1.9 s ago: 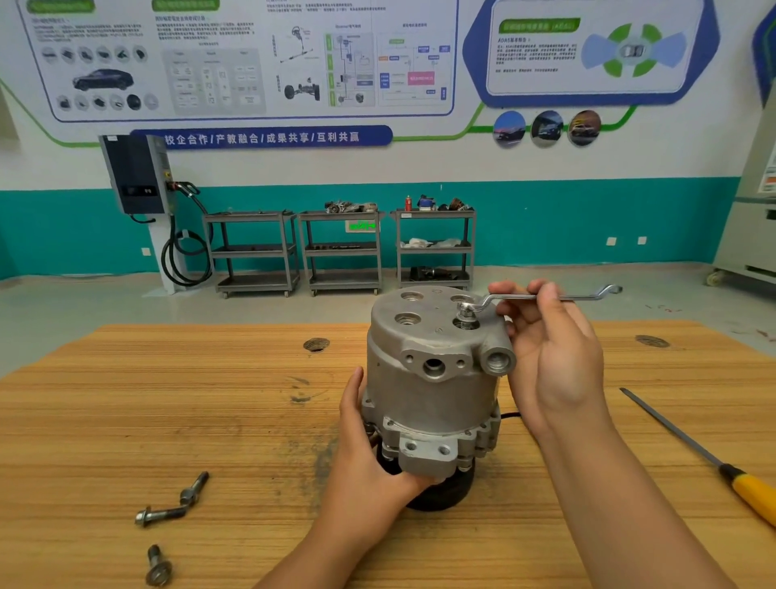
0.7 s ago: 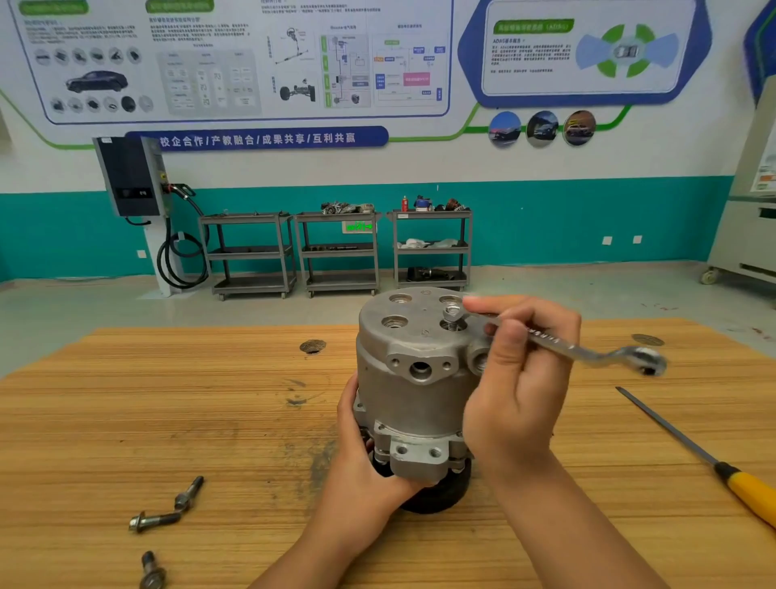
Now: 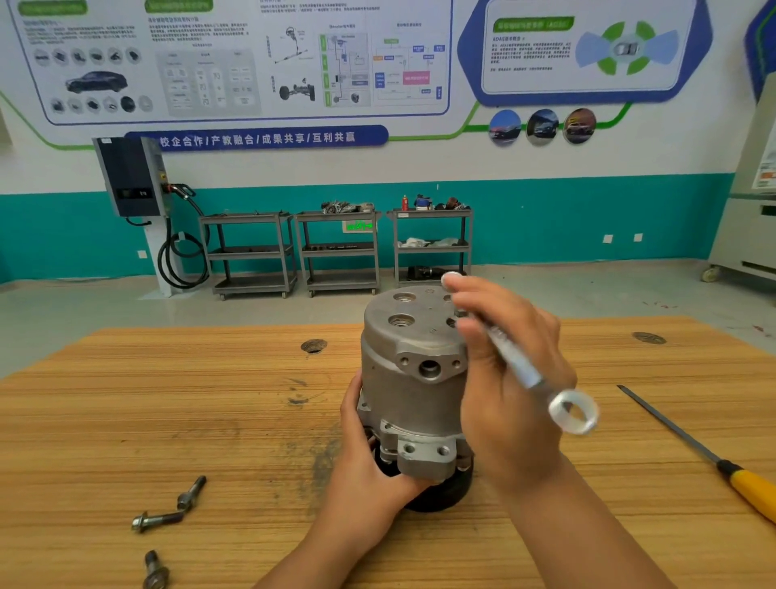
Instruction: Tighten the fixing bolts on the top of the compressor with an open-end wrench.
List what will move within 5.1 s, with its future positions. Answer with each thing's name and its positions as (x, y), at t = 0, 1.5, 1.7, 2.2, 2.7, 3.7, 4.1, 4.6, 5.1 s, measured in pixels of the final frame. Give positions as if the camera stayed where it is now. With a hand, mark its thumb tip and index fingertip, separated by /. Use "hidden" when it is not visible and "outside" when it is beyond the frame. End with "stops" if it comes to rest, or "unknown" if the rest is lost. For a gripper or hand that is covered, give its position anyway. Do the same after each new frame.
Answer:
silver offset ring wrench: (515, 361) (566, 309) (556, 334) (488, 370) (440, 362) (517, 267) (515, 280) (563, 320) (433, 361)
left hand: (451, 462)/(360, 364) (445, 463)/(358, 367) (447, 463)/(357, 368) (413, 411)/(361, 297) (451, 404)/(379, 289) (454, 401)/(374, 289) stops
right hand: (468, 305)/(450, 290) (541, 286)/(532, 292) (511, 302)/(516, 306) (443, 327)/(436, 305) (431, 336)/(428, 316) (503, 256)/(517, 222) (505, 274)/(521, 247) (543, 307)/(578, 292) (430, 340)/(429, 321)

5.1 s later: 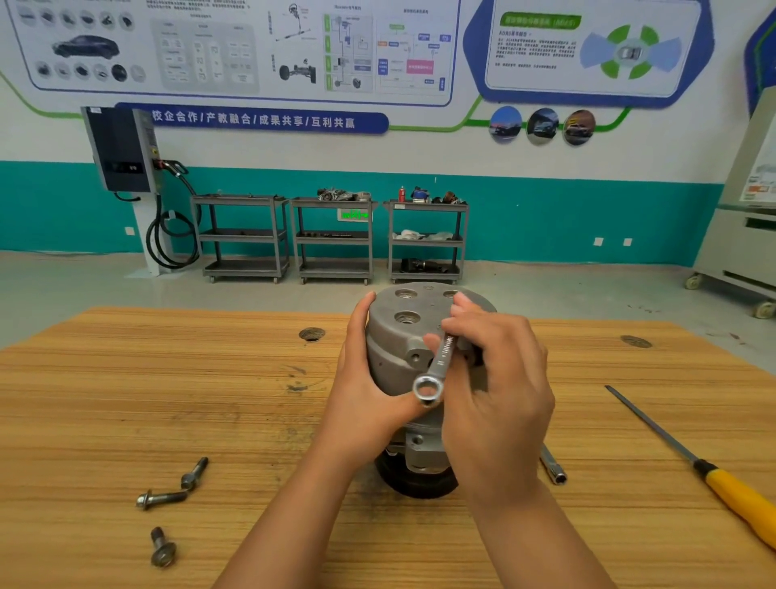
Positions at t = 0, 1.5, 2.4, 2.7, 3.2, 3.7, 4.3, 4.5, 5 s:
silver offset ring wrench: (443, 357) (525, 281) (463, 361) (582, 332) (517, 395) (483, 374) (535, 292) (560, 236) (503, 249)
gray metal compressor: (422, 386) (433, 383) (427, 382) (437, 382) (435, 380) (411, 358) (407, 346) (407, 347) (402, 352)
left hand: (462, 392)/(385, 286) (462, 394)/(382, 285) (466, 394)/(376, 289) (461, 410)/(371, 307) (453, 408)/(382, 324) (415, 361)/(379, 305) (404, 359)/(358, 306) (404, 361)/(361, 310) (396, 368)/(358, 311)
right hand: (440, 337)/(441, 319) (526, 267)/(489, 275) (437, 320)/(433, 315) (551, 304)/(526, 300) (503, 375)/(473, 368) (463, 361)/(448, 351) (546, 273)/(521, 284) (547, 224)/(536, 214) (499, 236)/(487, 233)

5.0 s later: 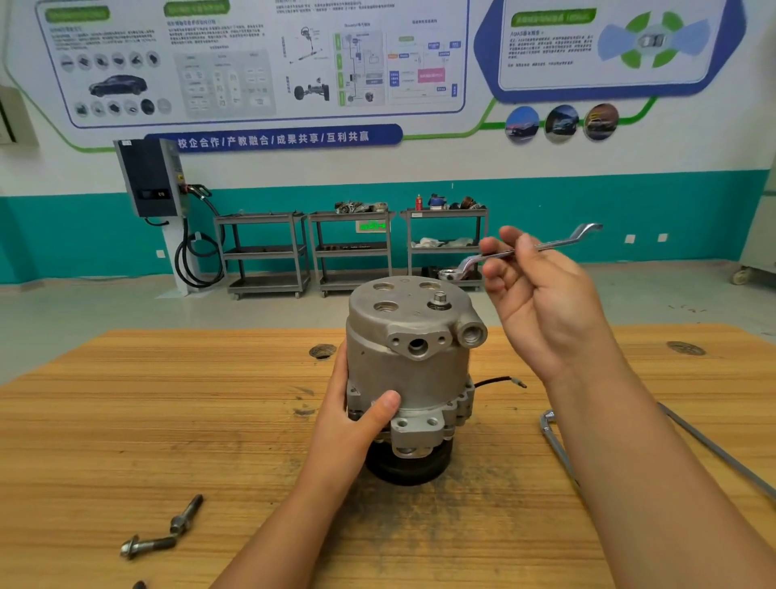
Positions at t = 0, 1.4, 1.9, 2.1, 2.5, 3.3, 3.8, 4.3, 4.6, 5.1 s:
silver offset ring wrench: (521, 250) (425, 332) (499, 285) (537, 252) (520, 268) (498, 326) (394, 333) (531, 238) (520, 259) (513, 276)
right hand: (517, 236)/(501, 232) (419, 306)/(416, 299) (449, 266)/(435, 256) (507, 244)/(487, 248) (501, 259)/(482, 265) (473, 299)/(447, 295) (400, 312)/(394, 294) (539, 223)/(546, 205) (540, 248)/(535, 231) (544, 264)/(522, 256)

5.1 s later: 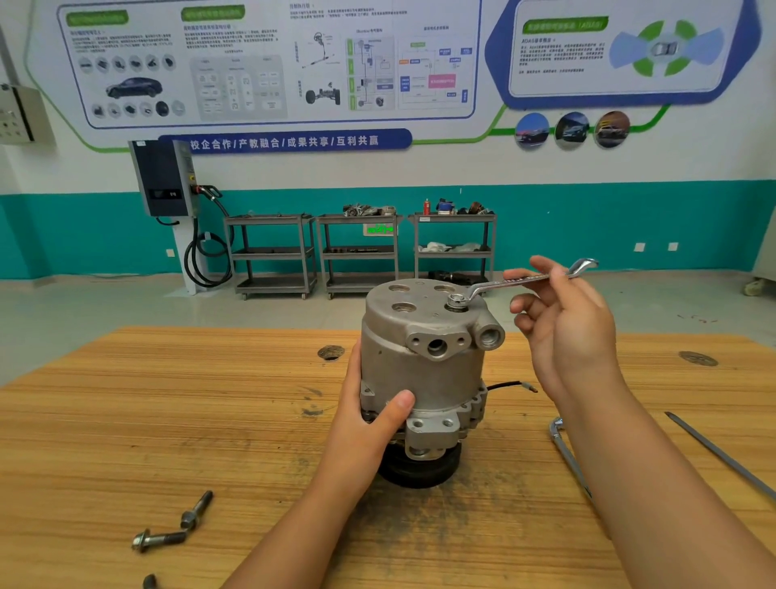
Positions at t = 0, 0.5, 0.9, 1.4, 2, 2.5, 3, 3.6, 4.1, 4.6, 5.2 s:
silver offset ring wrench: (525, 281) (543, 302) (442, 336) (405, 313) (541, 264) (532, 281) (515, 301) (384, 334) (462, 253) (547, 263) (528, 272)
right hand: (557, 269)/(535, 261) (597, 271)/(553, 294) (416, 317)/(427, 322) (405, 305)/(404, 290) (589, 243)/(577, 237) (577, 266)/(564, 264) (537, 278)/(524, 287) (395, 326)/(379, 307) (451, 263)/(430, 255) (582, 252)/(570, 246) (563, 260)/(544, 253)

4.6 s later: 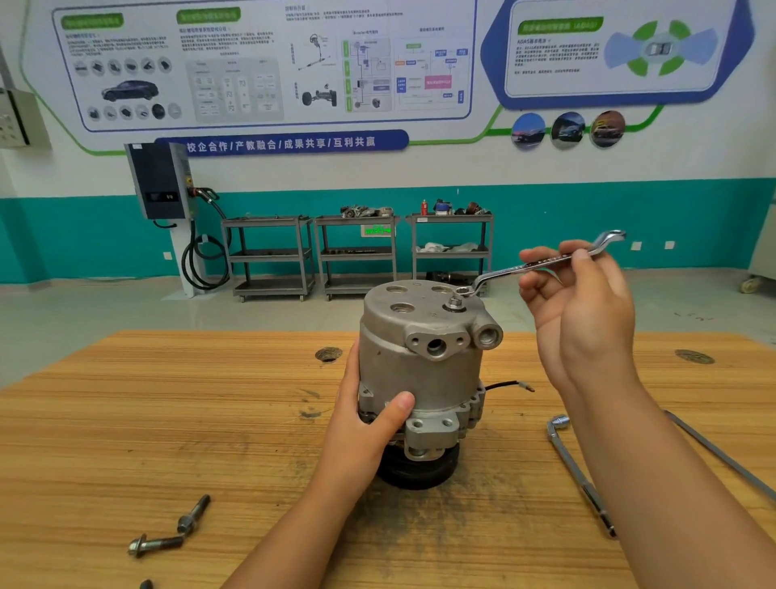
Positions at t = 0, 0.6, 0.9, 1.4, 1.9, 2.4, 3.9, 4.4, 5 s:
silver offset ring wrench: (542, 264) (523, 272) (525, 278) (523, 276) (527, 284) (538, 298) (545, 251) (524, 286) (525, 315)
right hand: (576, 252)/(564, 246) (558, 259)/(538, 253) (563, 266)/(545, 264) (552, 257)/(545, 256) (531, 279)/(561, 263) (553, 292)/(577, 289) (558, 238)/(525, 239) (541, 275)/(517, 269) (527, 295)/(492, 293)

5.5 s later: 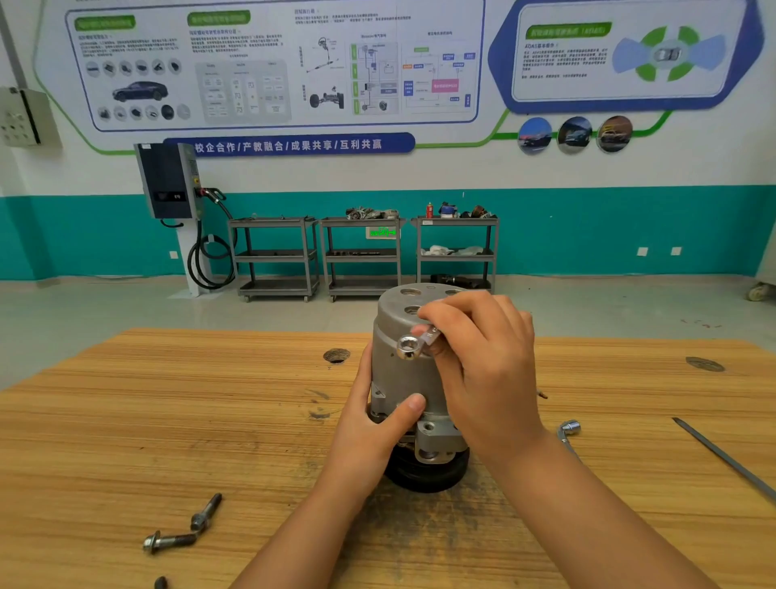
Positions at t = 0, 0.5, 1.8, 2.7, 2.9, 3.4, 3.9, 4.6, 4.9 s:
silver offset ring wrench: (428, 334) (557, 269) (558, 311) (442, 330) (555, 264) (546, 283) (559, 309) (443, 338) (543, 269)
right hand: (427, 316)/(425, 307) (536, 253)/(512, 260) (565, 296)/(534, 297) (449, 303)/(430, 295) (518, 247)/(492, 247) (552, 271)/(536, 267) (564, 299)/(535, 298) (443, 314)/(433, 300) (502, 254)/(483, 257)

